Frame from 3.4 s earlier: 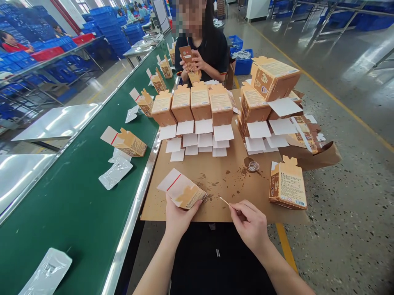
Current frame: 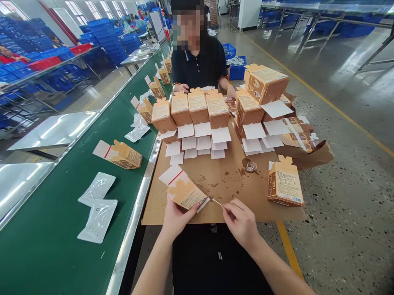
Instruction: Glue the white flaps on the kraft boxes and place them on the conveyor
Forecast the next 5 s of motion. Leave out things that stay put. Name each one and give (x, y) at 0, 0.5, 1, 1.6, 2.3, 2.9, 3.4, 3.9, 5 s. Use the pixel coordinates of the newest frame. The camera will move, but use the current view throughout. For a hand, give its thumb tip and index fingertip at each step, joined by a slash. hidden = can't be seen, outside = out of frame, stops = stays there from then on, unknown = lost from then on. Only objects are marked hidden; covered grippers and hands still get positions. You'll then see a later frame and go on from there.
thin glue swab: (218, 203) (225, 208) (219, 213) (235, 204) (242, 202) (206, 203) (228, 202) (224, 206) (234, 204)
kraft box with white flaps: (185, 190) (192, 195) (162, 192) (99, 184) stops
kraft box with white flaps: (163, 116) (163, 116) (163, 116) (163, 116) (137, 129) (182, 181) (191, 191) (102, 218) (118, 144)
kraft box with white flaps: hidden hidden hidden hidden hidden (161, 115) (161, 115) (161, 115) (138, 139)
right hand: (226, 205)/(219, 213) (234, 210)/(229, 219) (228, 213)/(227, 222) (241, 207)/(240, 215) (250, 209)/(247, 215) (212, 202)/(212, 215) (235, 205)/(231, 214) (231, 209)/(231, 219) (240, 207)/(238, 215)

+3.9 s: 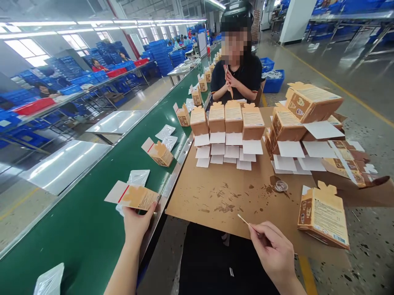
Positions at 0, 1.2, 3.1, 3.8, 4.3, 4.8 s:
thin glue swab: (244, 220) (256, 220) (248, 217) (291, 186) (282, 185) (223, 210)
kraft box with white flaps: (137, 197) (167, 140) stops
kraft box with white flaps: (199, 120) (182, 138) (137, 191) (151, 172) stops
kraft box with white flaps: hidden hidden (201, 122) (196, 151) (192, 173) (206, 182)
left hand: (156, 200)/(136, 201) (193, 160)/(190, 154) (156, 200)/(125, 198) unknown
right hand: (251, 225)/(249, 236) (263, 226)/(259, 234) (256, 229)/(256, 236) (303, 187)/(295, 195) (288, 184)/(289, 195) (227, 210)/(223, 220)

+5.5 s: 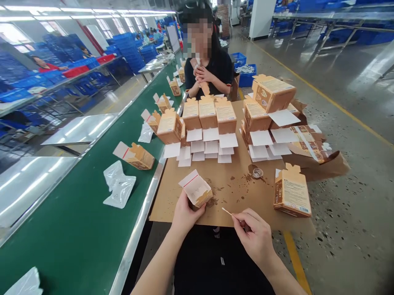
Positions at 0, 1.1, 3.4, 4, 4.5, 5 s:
thin glue swab: (227, 211) (239, 207) (230, 210) (241, 201) (262, 173) (261, 171)
kraft box with white flaps: (197, 189) (125, 153) stops
kraft box with white flaps: (169, 126) (169, 126) (112, 216) (108, 193) stops
kraft box with white flaps: hidden hidden (176, 122) (176, 122) (150, 148) (183, 186)
right hand: (236, 214)/(233, 225) (246, 212)/(245, 220) (236, 214)/(237, 224) (249, 205)/(246, 213) (270, 175)/(269, 183) (266, 172)/(266, 181)

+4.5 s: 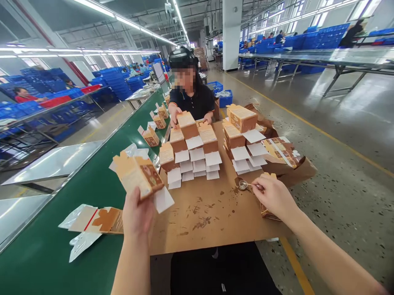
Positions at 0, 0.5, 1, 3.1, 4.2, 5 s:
thin glue swab: (247, 184) (247, 182) (204, 236) (233, 223) (226, 227) (224, 223)
kraft box with white flaps: (139, 175) (174, 210) (176, 208) (114, 196) stops
kraft box with white flaps: hidden hidden hidden hidden (189, 219) (81, 253)
left hand: (143, 182)/(145, 174) (181, 217)/(174, 211) (185, 219)/(175, 213) unknown
right hand: (254, 185)/(255, 193) (251, 182)/(253, 191) (209, 235)/(207, 250) (241, 227)/(240, 236) (234, 231)/(233, 242) (232, 228)/(231, 237)

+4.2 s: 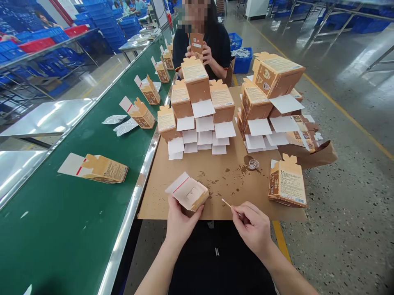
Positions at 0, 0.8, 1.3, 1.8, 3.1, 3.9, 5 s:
thin glue swab: (227, 203) (226, 200) (258, 168) (253, 163) (229, 204) (215, 203) (242, 210)
kraft box with white flaps: (190, 193) (82, 210) (128, 110) stops
kraft box with white flaps: hidden (163, 109) (163, 109) (134, 112) (189, 197) (92, 208) (106, 153)
kraft box with white flaps: hidden hidden hidden hidden hidden (163, 107) (128, 131)
left hand: (198, 203)/(181, 196) (113, 208)/(83, 221) (139, 109)/(139, 118) (133, 119)/(143, 122) (199, 207)/(184, 199) (119, 206)/(90, 214) (145, 143)/(143, 137)
right hand: (235, 208)/(232, 217) (234, 206)/(232, 214) (263, 171)/(261, 179) (256, 162)/(258, 172) (236, 208)/(232, 215) (223, 206)/(222, 216) (250, 216)/(247, 222)

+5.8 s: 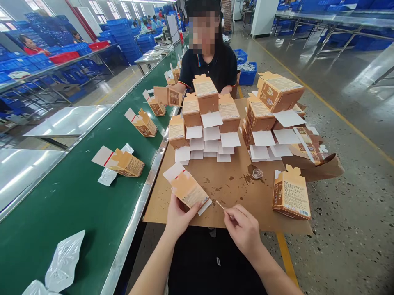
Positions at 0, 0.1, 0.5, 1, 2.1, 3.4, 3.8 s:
thin glue swab: (221, 206) (232, 207) (231, 210) (228, 208) (222, 211) (233, 212) (226, 211)
kraft box with white flaps: (188, 188) (194, 197) (192, 195) (110, 198) (129, 148) stops
kraft box with white flaps: (169, 96) (169, 96) (169, 96) (169, 96) (185, 181) (134, 200) (113, 198)
left hand: (199, 201)/(186, 190) (203, 208)/(188, 194) (195, 204)/(183, 193) (130, 200)/(101, 203) (187, 189)/(182, 182) (149, 200)/(121, 203) (136, 201)/(112, 202)
right hand: (228, 209)/(224, 220) (240, 213)/(236, 221) (239, 214)/(236, 226) (235, 214)/(236, 224) (231, 215)/(227, 223) (239, 218)/(239, 229) (232, 217)/(232, 228)

